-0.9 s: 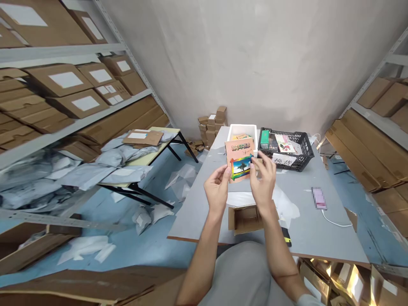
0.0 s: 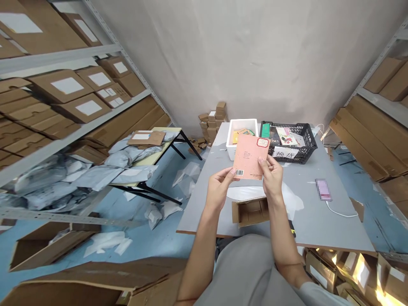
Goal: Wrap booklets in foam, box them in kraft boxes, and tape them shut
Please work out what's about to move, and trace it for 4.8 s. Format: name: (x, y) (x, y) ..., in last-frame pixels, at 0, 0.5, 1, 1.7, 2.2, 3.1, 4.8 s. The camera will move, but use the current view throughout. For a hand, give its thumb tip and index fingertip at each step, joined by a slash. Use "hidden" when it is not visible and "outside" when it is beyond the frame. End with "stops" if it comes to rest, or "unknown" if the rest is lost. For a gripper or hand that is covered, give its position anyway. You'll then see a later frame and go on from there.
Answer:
pink booklet: (251, 157) (249, 150) (248, 163) (249, 179) (240, 200) (212, 219) (215, 216)
left hand: (237, 169)/(238, 169) (250, 173)/(251, 168) (248, 176)/(248, 175) (239, 244)/(235, 222) outside/(212, 284) outside outside
right hand: (259, 157)/(255, 152) (245, 163)/(244, 165) (263, 168)/(256, 170) (245, 226)/(243, 222) (233, 293)/(235, 252) outside outside/(211, 300)

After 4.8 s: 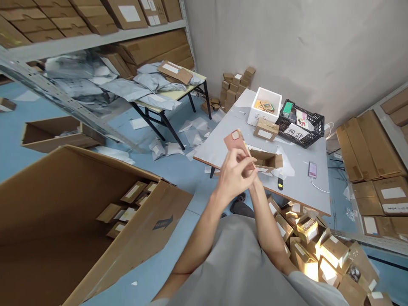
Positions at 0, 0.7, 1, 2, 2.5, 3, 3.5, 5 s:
pink booklet: (237, 144) (243, 142) (224, 149) (265, 106) (275, 104) stops
open kraft box: (265, 160) (265, 160) (265, 160) (265, 160) (272, 150) (273, 147) (274, 140) (263, 157)
white foam sheet: (286, 166) (286, 166) (286, 166) (286, 166) (284, 155) (285, 152) (288, 138) (261, 157)
left hand: (254, 167)/(255, 161) (230, 147)/(231, 140) (236, 158)/(243, 155) unknown
right hand: (256, 158)/(254, 156) (249, 147)/(251, 141) (223, 165)/(218, 158) (285, 111)/(283, 111) (280, 161)/(285, 161) (289, 155)/(288, 156) (289, 135)/(289, 135) (286, 154)/(283, 156)

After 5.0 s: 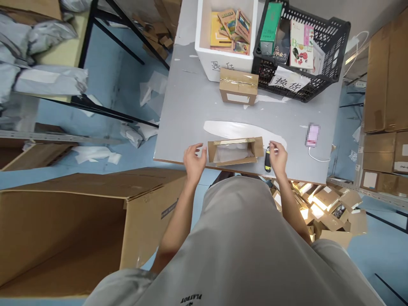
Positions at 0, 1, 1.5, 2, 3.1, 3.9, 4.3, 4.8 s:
open kraft box: (234, 152) (272, 193) (327, 259) (335, 269) hidden hidden hidden hidden
left hand: (207, 147)/(206, 145) (249, 194)/(252, 188) (315, 258)/(313, 253) (309, 257)/(308, 254) (129, 256)/(137, 243) (108, 242)/(112, 238) (138, 223)/(141, 221) (172, 199)/(168, 203)
right hand: (268, 145)/(265, 143) (296, 204)/(286, 198) (342, 285)/(331, 273) (328, 266)/(321, 263) (135, 261)/(136, 252) (110, 230)/(111, 226) (142, 209)/(145, 202) (170, 197)/(169, 186)

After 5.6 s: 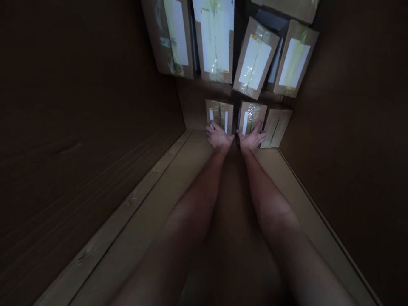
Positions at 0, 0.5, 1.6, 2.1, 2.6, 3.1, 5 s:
taped kraft box: (219, 117) (217, 120) hidden (407, 291) (392, 274) stops
taped kraft box: (252, 119) (249, 121) outside (363, 271) (379, 287) stops
right hand: (238, 130)/(262, 121) (236, 138)/(261, 125) outside (373, 290)/(361, 282) (389, 304)/(384, 288) outside unknown

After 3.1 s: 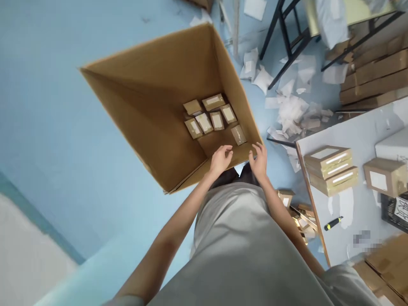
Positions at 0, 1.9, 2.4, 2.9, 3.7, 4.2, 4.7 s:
taped kraft box: (238, 134) hidden (232, 133) (229, 136) (270, 141) (357, 209) (341, 197)

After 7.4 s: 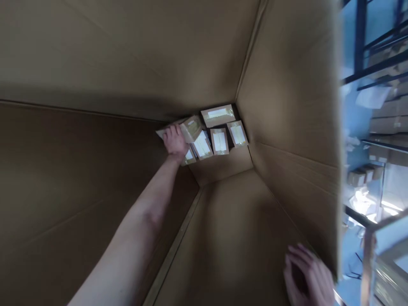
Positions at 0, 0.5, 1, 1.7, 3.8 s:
taped kraft box: (180, 131) outside outside outside outside
left hand: (186, 142)/(176, 124) outside/(164, 267) outside (395, 255)/(401, 226) outside

